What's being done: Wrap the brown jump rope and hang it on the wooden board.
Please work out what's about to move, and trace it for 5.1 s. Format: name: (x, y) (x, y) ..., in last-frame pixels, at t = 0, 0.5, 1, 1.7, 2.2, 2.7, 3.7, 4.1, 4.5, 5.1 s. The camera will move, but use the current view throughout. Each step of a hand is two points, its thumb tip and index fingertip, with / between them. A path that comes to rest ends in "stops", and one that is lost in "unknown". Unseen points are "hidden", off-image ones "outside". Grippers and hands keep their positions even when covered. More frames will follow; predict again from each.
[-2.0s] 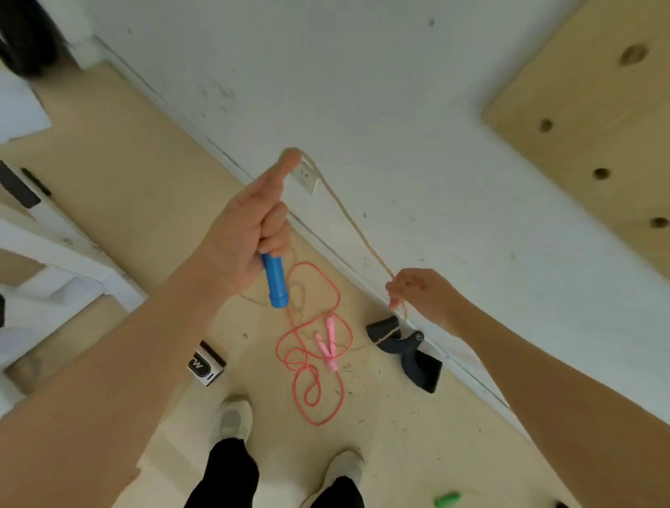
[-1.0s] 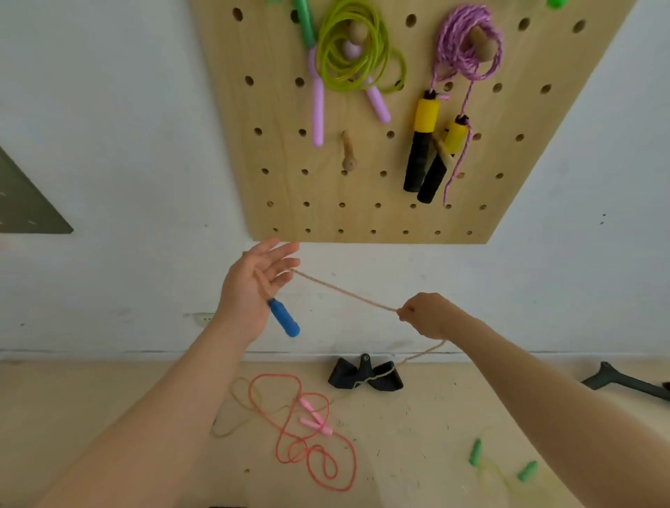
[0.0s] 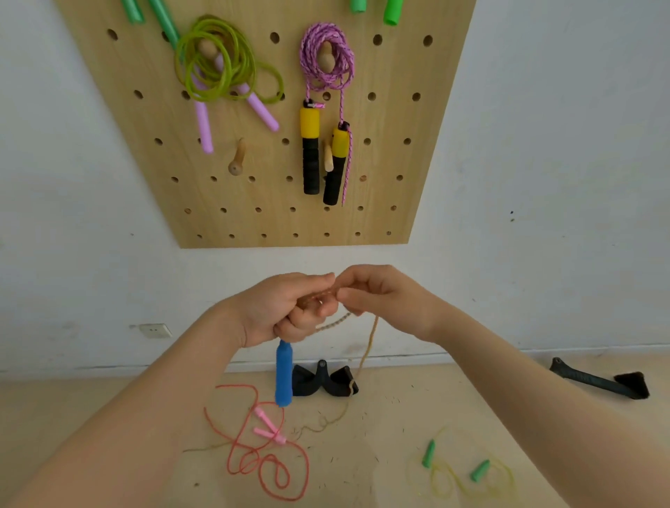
brown jump rope with blue handles: (325, 323) (306, 295) (317, 337) (344, 318) (315, 318) (353, 310) (346, 314) (346, 291) (304, 304) (368, 298)
left hand: (339, 274)/(325, 313) (282, 240)/(308, 230) (296, 286)/(285, 263) (353, 289)/(378, 315) (304, 266)/(311, 259) (361, 280)/(393, 293) (354, 287)/(380, 294) (350, 251)/(380, 246) (302, 260)/(302, 248) (375, 258)/(410, 259)
right hand: (337, 294)/(328, 298) (385, 294)/(374, 298) (341, 361)/(357, 360) (371, 245)/(370, 257) (345, 363)/(335, 357) (364, 271)/(368, 266) (353, 278)/(358, 278) (358, 264)/(358, 287) (346, 338)/(338, 335) (374, 260)/(369, 278)

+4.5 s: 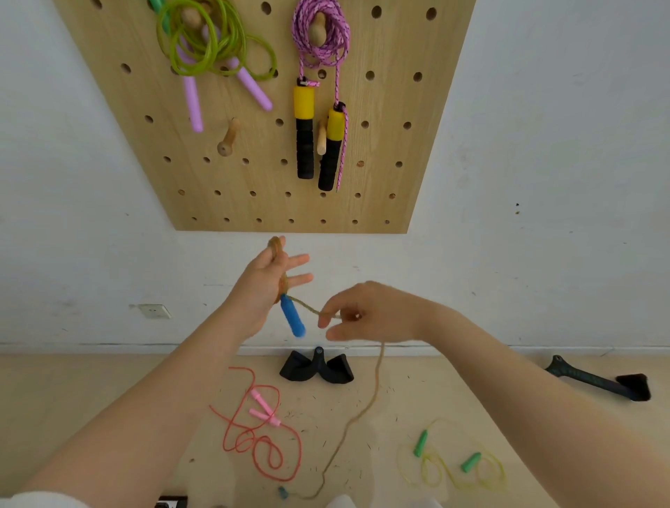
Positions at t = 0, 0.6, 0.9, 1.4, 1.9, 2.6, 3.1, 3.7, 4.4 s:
brown jump rope with blue handles: (285, 291) (348, 289) (312, 273) (315, 306) (320, 278) (331, 314) (288, 286) (333, 287) (325, 322)
left hand: (286, 247)/(289, 234) (352, 246)/(390, 249) (304, 227)/(320, 218) (327, 266)/(349, 273) (306, 234)/(342, 229) (311, 259)/(376, 299) (252, 238)/(291, 245) (318, 244)/(323, 273) (331, 279)/(333, 326)
right hand: (324, 328)/(318, 324) (358, 248)/(354, 267) (340, 322)/(325, 321) (331, 274)/(338, 276) (344, 280)/(338, 302) (342, 260)/(348, 265) (316, 335)/(312, 337) (342, 272)/(343, 291) (329, 286)/(337, 294)

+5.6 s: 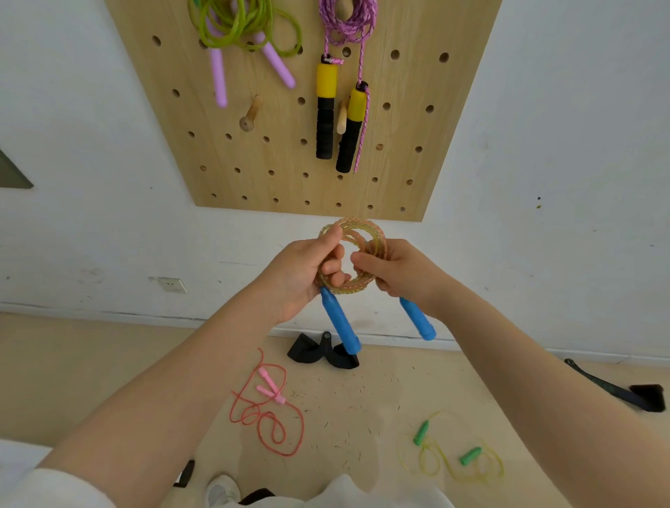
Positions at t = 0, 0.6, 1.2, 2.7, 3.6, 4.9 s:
brown jump rope with blue handles: (353, 260) (349, 272) (343, 284) (271, 264) (27, 260) outside
left hand: (341, 226)/(341, 258) (336, 230)/(330, 259) (327, 265)/(330, 277) (257, 219)/(260, 256) (11, 220)/(0, 243) outside
right hand: (353, 256)/(363, 272) (371, 284)/(369, 303) (376, 226)/(365, 234) (306, 216)/(252, 257) (47, 261)/(51, 274) outside

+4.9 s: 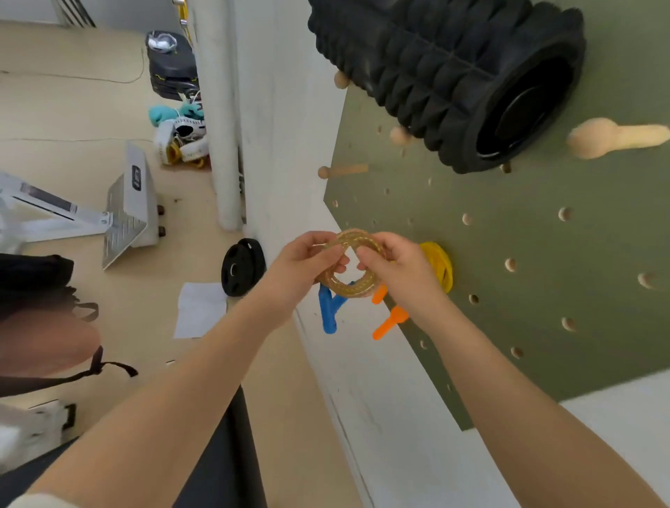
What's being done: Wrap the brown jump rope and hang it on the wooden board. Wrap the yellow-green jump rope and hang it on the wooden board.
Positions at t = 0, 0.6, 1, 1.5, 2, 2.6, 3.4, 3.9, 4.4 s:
brown jump rope with blue handles: (350, 267) (309, 187) (334, 176) (325, 181) (327, 177) (330, 176) (350, 176) (349, 175) (340, 171)
left hand: (339, 249)/(346, 245) (304, 174)/(310, 163) (337, 164)/(343, 159) (329, 171)/(333, 171) (334, 163)/(339, 156) (327, 164)/(333, 167) (351, 162)/(343, 167) (339, 172)/(335, 168) (324, 197)/(332, 174)
right hand: (358, 245)/(354, 244) (319, 173)/(326, 173) (349, 167)/(355, 163) (336, 174)/(340, 167) (323, 169)/(342, 164) (338, 163)/(341, 154) (373, 166)/(373, 156) (354, 174)/(360, 167) (348, 188)/(343, 191)

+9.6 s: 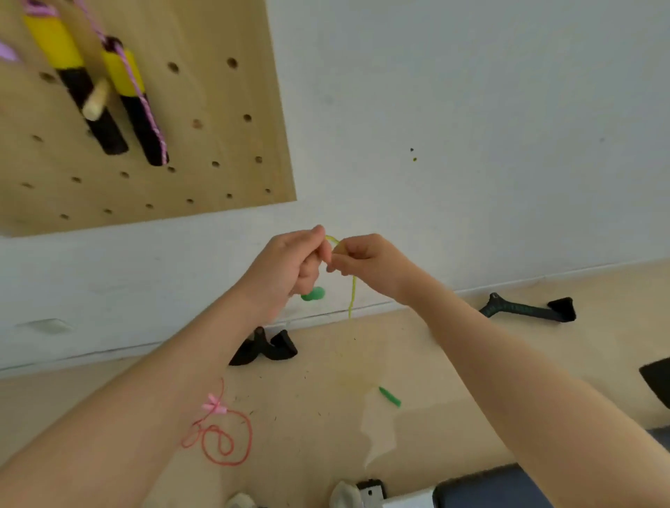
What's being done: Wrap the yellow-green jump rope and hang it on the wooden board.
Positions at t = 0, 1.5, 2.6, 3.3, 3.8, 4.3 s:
yellow-green jump rope with green handles: (345, 278) outside outside outside (4, 392) (22, 426)
left hand: (320, 226)/(323, 260) outside outside outside outside (67, 331)/(117, 302)
right hand: (327, 258)/(331, 274) outside outside outside (179, 255)/(185, 285) (23, 405)/(66, 404)

